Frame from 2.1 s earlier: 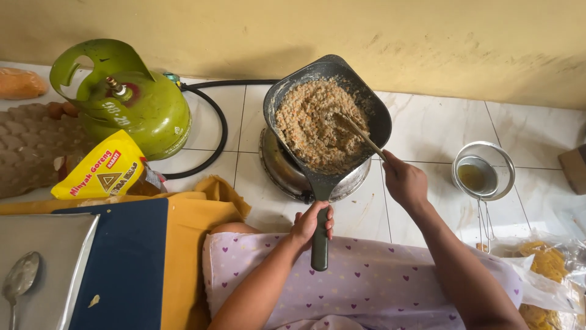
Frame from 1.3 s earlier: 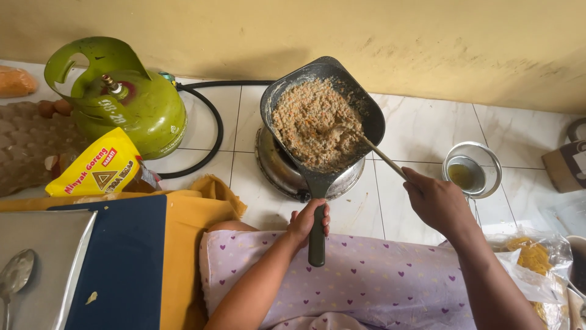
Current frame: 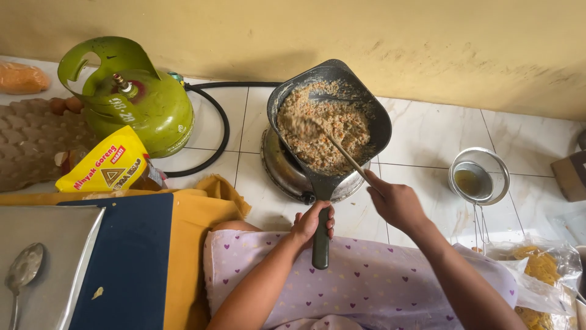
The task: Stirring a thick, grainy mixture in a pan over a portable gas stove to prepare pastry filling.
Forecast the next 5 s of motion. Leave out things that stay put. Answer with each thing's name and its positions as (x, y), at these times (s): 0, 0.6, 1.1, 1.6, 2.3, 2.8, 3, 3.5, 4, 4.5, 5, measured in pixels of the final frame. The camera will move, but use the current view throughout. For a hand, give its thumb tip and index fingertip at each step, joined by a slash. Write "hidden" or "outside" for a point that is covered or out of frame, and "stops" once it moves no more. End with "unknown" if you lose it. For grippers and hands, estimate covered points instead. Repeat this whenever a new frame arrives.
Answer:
wooden spatula: (337, 145) (380, 183) (333, 170) (326, 136) (382, 169) (350, 145) (344, 137) (374, 150) (391, 145) (361, 123) (362, 156)
right hand: (374, 190)/(367, 173) (431, 223)/(420, 201) (352, 208)/(349, 189) (339, 165)/(340, 154) (422, 200)/(415, 186) (367, 174)/(367, 163) (357, 161)/(356, 151) (418, 179)/(408, 164) (431, 174)/(421, 159) (382, 153)/(379, 140) (397, 191)/(392, 176)

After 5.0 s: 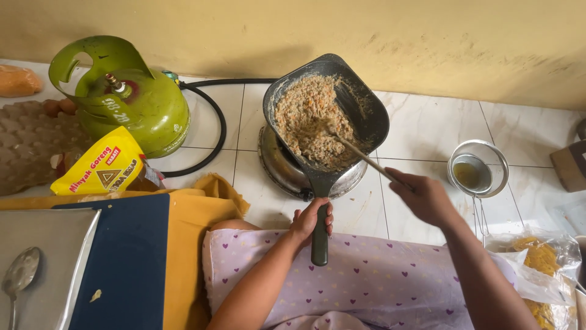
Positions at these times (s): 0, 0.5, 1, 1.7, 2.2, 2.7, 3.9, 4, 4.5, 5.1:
wooden spatula: (357, 151) (369, 130) (352, 125) (355, 158) (381, 186) (327, 168) (359, 174) (350, 169) (331, 134) (377, 161)
right hand: (392, 186)/(388, 171) (397, 166)/(394, 157) (366, 144)/(364, 142) (399, 193)/(386, 174) (427, 222)/(419, 203) (348, 204)/(345, 190) (390, 209)/(384, 193) (374, 205)/(371, 189) (345, 162)/(345, 150) (421, 192)/(407, 177)

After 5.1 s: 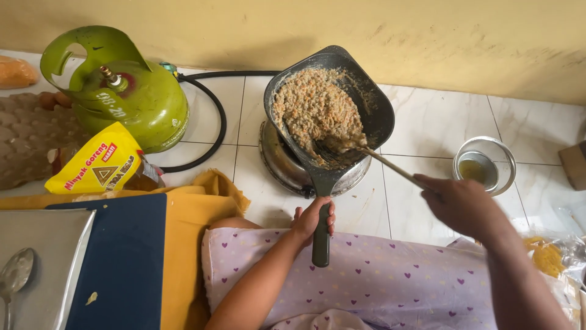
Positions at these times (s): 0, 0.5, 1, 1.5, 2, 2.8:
wooden spatula: (382, 159) (341, 134) (352, 159) (351, 131) (356, 132) (377, 89)
right hand: (427, 192)/(413, 176) (352, 166)/(352, 152) (389, 197)/(382, 181) (389, 168)/(381, 160) (387, 146)/(389, 153) (407, 120)/(404, 119)

